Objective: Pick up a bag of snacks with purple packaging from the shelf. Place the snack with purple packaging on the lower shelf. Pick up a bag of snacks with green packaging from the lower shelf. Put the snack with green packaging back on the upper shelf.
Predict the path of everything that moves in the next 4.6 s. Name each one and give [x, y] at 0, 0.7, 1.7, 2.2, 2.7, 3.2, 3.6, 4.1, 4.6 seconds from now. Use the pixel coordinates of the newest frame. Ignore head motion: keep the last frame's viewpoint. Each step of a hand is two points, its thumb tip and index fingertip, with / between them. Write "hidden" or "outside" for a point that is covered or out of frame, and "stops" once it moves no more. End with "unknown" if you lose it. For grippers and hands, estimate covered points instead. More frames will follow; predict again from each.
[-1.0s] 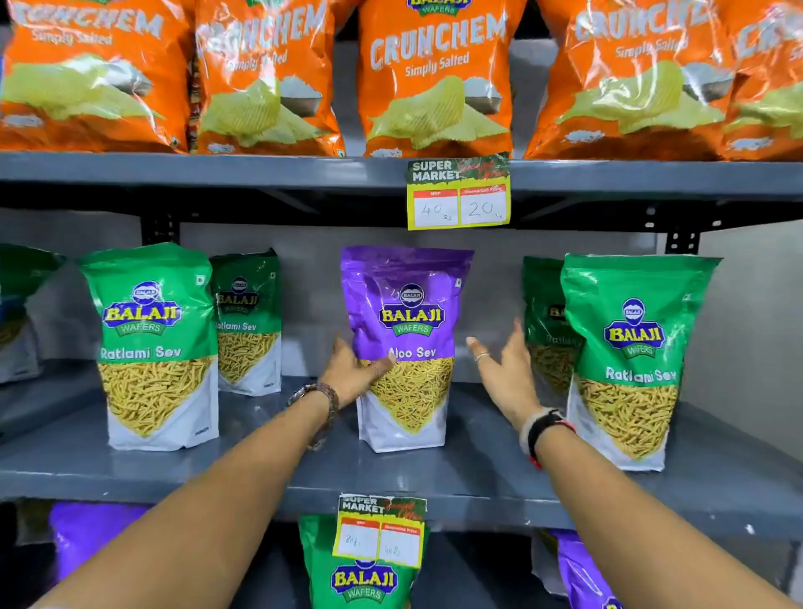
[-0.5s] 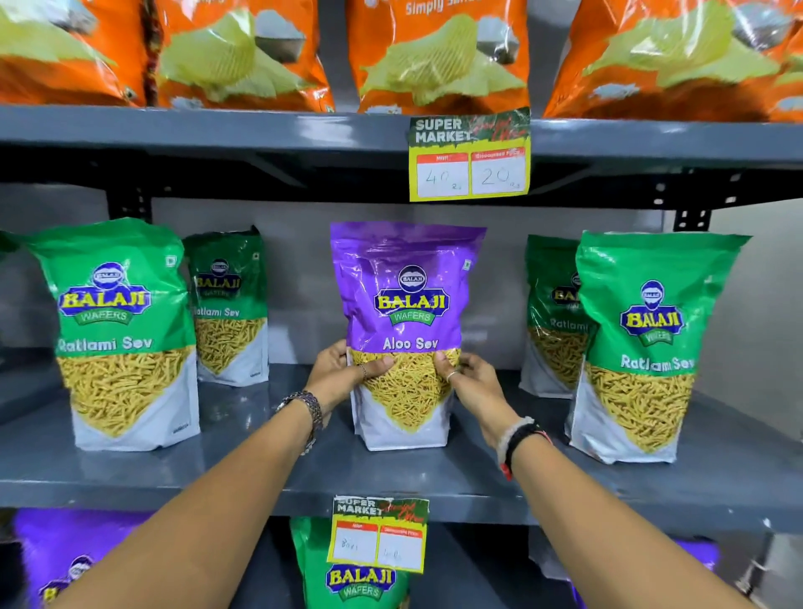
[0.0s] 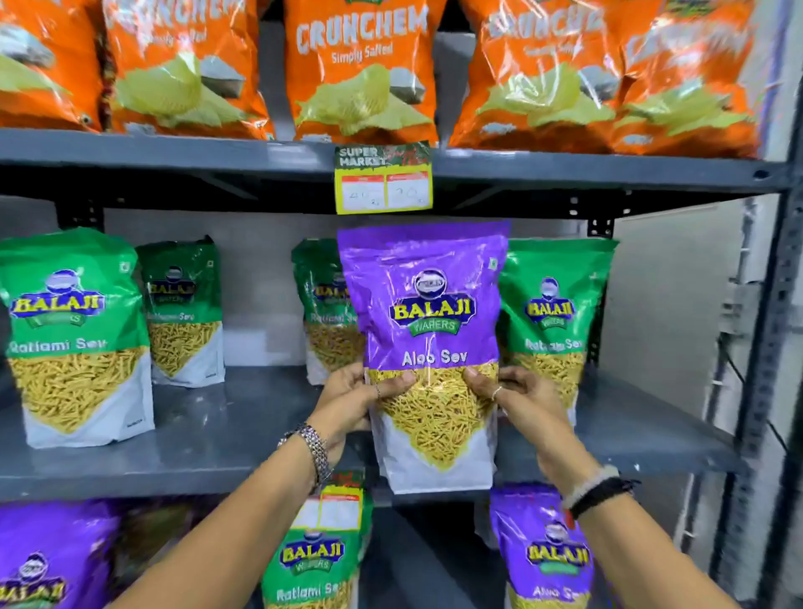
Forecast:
purple Balaji Aloo Sev bag: [429, 355] [494, 590] [433, 576] stops
green Balaji Ratlami Sev bag: [311, 578] [311, 578] [311, 578] [302, 570] [262, 607] outside [155, 448] [264, 324] [313, 332]
left hand: [415, 385]/[407, 372] outside/[461, 596] outside outside/[271, 601] outside outside [129, 547]/[116, 500] [220, 369]/[206, 348] [276, 373]/[261, 357]
right hand: [466, 374]/[479, 378] outside outside outside/[366, 586] outside outside [218, 488]/[226, 474] [298, 353]/[308, 354] [347, 360]/[353, 358]

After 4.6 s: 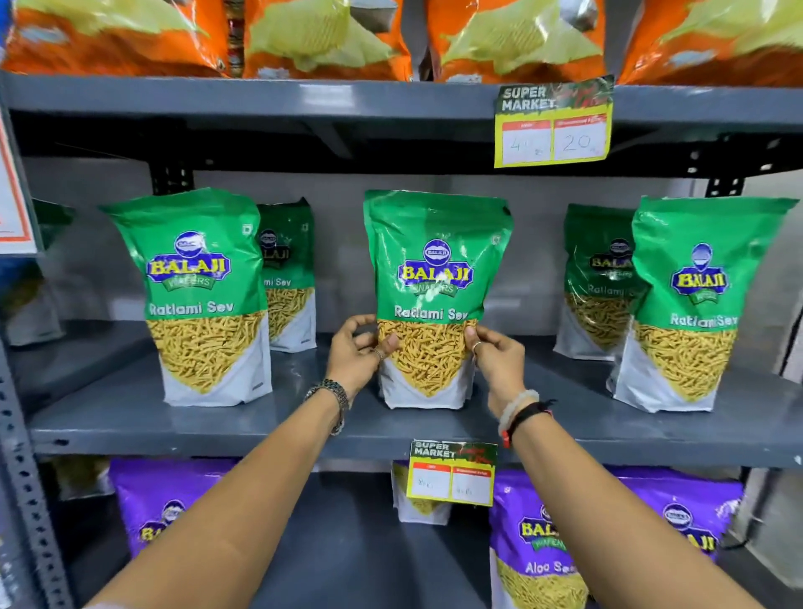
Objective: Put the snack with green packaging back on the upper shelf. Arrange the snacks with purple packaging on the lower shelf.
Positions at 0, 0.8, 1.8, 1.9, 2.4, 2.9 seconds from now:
purple Balaji Aloo Sev bag: [540, 552] [540, 552] [540, 552] [540, 552] [541, 549] [450, 543]
green Balaji Ratlami Sev bag: [432, 301] [457, 301] [457, 318] stops
left hand: [396, 343]/[378, 326] [456, 355]/[432, 323] [455, 549]/[455, 544] [469, 571]/[471, 558] [519, 589]/[496, 561] [428, 582]/[413, 558]
right hand: [464, 331]/[465, 330] [474, 329]/[475, 322] [562, 509]/[564, 508] [567, 535]/[574, 538] [554, 594]/[574, 574] [473, 584]/[484, 566]

